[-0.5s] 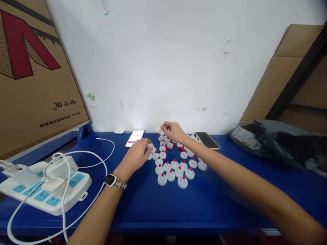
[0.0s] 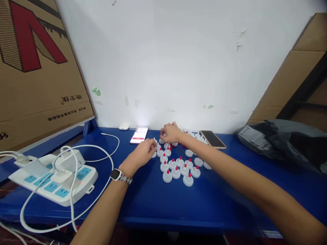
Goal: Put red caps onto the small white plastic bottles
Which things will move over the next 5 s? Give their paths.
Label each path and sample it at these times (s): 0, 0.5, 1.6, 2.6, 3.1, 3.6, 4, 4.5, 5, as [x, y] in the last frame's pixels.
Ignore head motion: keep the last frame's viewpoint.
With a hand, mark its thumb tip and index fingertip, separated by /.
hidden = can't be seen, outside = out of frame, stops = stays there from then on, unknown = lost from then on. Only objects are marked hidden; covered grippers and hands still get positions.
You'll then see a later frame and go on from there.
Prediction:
small white plastic bottle: [154, 144] [156, 142] [171, 141] [173, 144] [171, 136] [158, 132] [159, 137] hidden hidden
small white plastic bottle: hidden hidden hidden hidden hidden [154, 152] [155, 147] [164, 144] [171, 142]
left hand: [157, 148]/[157, 148] [161, 145]/[158, 140] [173, 147]/[172, 143] [174, 147]/[175, 142] [169, 142]/[168, 131] [159, 151]/[155, 150] [158, 145]/[157, 145] [168, 142]/[169, 146] [175, 147]/[175, 139]
right hand: [161, 136]/[162, 136] [160, 139]/[163, 143] [175, 135]/[174, 135] [174, 135]/[172, 146] [174, 130]/[177, 142] [159, 130]/[160, 130] [164, 132]/[163, 130] [174, 150]/[172, 150] [178, 139]/[178, 140]

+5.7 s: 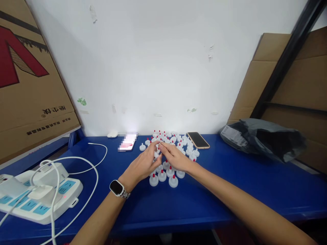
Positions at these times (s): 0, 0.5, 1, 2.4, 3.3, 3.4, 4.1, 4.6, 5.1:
small white plastic bottle: [157, 152] [153, 140] [148, 135] stops
small white plastic bottle: [148, 143] [145, 146] [144, 148] [149, 144] [155, 140] [155, 140] hidden hidden hidden
small white plastic bottle: hidden hidden hidden hidden [146, 147] [147, 146] [151, 149] [156, 151] [159, 152]
small red cap: [158, 138] [157, 134] [148, 132] stops
left hand: [161, 156]/[162, 143] [151, 148]/[147, 134] [144, 148]/[145, 146] [148, 138]/[151, 145] [151, 148]/[149, 149] [152, 147]/[151, 149] [156, 152]/[156, 152] [159, 154]/[160, 151] [163, 157]/[164, 147]
right hand: [159, 146]/[162, 154] [157, 136]/[160, 143] [152, 132]/[153, 133] [150, 139]/[148, 140] [155, 139]/[154, 140] [155, 140]/[154, 141] [161, 154]/[162, 153] [161, 144]/[163, 145] [161, 146]/[164, 152]

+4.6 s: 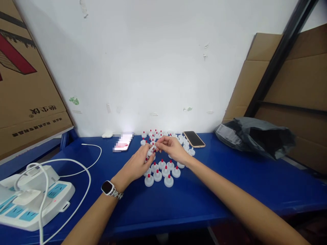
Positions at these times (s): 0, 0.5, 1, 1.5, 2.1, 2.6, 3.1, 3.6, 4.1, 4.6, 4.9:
small white plastic bottle: [151, 151] [154, 152] [156, 155] [162, 152] [164, 149] hidden hidden hidden hidden hidden hidden
small white plastic bottle: hidden hidden hidden hidden [166, 133] [153, 143] [148, 147] [153, 146] [156, 149] [164, 135] [170, 132]
left hand: [154, 154]/[155, 151] [158, 157]/[160, 146] [160, 159]/[158, 139] [156, 139]/[157, 137] [156, 142]/[158, 143] [157, 147]/[156, 141] [150, 149]/[149, 150] [156, 150]/[154, 152] [159, 155]/[158, 151] [163, 145]/[160, 131] [162, 143]/[160, 142]
right hand: [156, 144]/[158, 145] [156, 146]/[159, 152] [157, 148]/[160, 156] [161, 146]/[168, 151] [166, 131]/[167, 130] [158, 138]/[157, 141] [155, 153]/[157, 153] [156, 139]/[158, 142] [157, 143]/[162, 151] [169, 133]/[172, 140] [171, 127]/[170, 129]

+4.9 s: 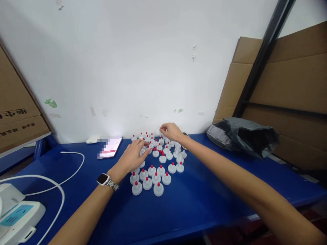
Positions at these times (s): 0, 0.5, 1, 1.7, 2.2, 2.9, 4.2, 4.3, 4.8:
small white plastic bottle: hidden hidden [164, 133] [143, 142] [146, 145] [144, 148] [153, 154] [154, 153] [156, 145]
left hand: [151, 148]/[150, 146] [151, 151]/[151, 151] [151, 150]/[151, 150] [148, 143]/[147, 147] [151, 146]/[150, 149] [149, 150]/[147, 153] [155, 159]/[157, 158] [156, 158]/[157, 157] [159, 153]/[156, 138]
right hand: [161, 130]/[161, 132] [161, 130]/[161, 131] [164, 133]/[164, 133] [164, 140]/[161, 140] [161, 141]/[161, 142] [159, 153]/[159, 153] [157, 148]/[157, 153] [157, 146]/[161, 152] [160, 138]/[162, 147]

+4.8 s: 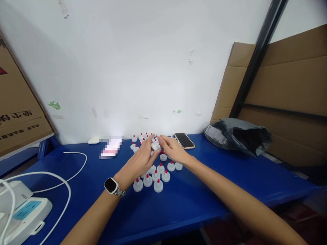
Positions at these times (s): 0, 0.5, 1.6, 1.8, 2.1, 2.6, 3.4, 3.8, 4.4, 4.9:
small white plastic bottle: [155, 144] [160, 133] hidden hidden hidden hidden hidden hidden hidden hidden
small white plastic bottle: hidden hidden [165, 135] [154, 145] [149, 149] [149, 150] [153, 151] [154, 139] [158, 136] hidden
left hand: [158, 151]/[155, 137] [156, 152]/[156, 148] [154, 150]/[154, 147] [155, 151]/[154, 142] [153, 151]/[153, 150] [152, 153]/[152, 151] [157, 156]/[155, 139] [155, 150]/[147, 130] [154, 153]/[155, 147] [155, 151]/[156, 146]
right hand: [160, 137]/[162, 146] [162, 130]/[161, 132] [167, 133]/[166, 134] [157, 141]/[157, 142] [157, 147]/[159, 148] [155, 145]/[155, 146] [157, 144]/[160, 147] [157, 135]/[160, 136] [159, 132]/[159, 133] [169, 137]/[168, 137]

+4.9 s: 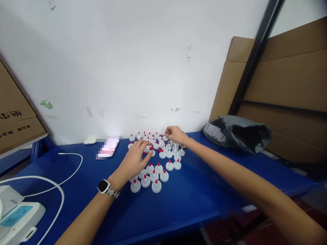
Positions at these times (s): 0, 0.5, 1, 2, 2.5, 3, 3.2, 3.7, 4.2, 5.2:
small white plastic bottle: [166, 137] [147, 149] [145, 151] [149, 150] [166, 133] [164, 137] [164, 137] hidden hidden hidden
small white plastic bottle: hidden hidden hidden hidden hidden [171, 137] [170, 134] [148, 147] [152, 148] [152, 147]
left hand: [153, 151]/[154, 146] [152, 152]/[153, 151] [149, 154]/[149, 151] [153, 154]/[154, 141] [160, 147]/[159, 139] [160, 150]/[160, 146] [158, 150]/[158, 145] [152, 149]/[152, 148] [154, 151]/[154, 151] [156, 152]/[157, 142]
right hand: [167, 136]/[166, 136] [154, 146]/[155, 146] [153, 145]/[155, 148] [150, 144]/[152, 147] [168, 129]/[167, 130] [169, 133]/[170, 133] [170, 133]/[170, 133] [160, 148]/[161, 149] [159, 150]/[161, 151] [156, 142]/[157, 146]

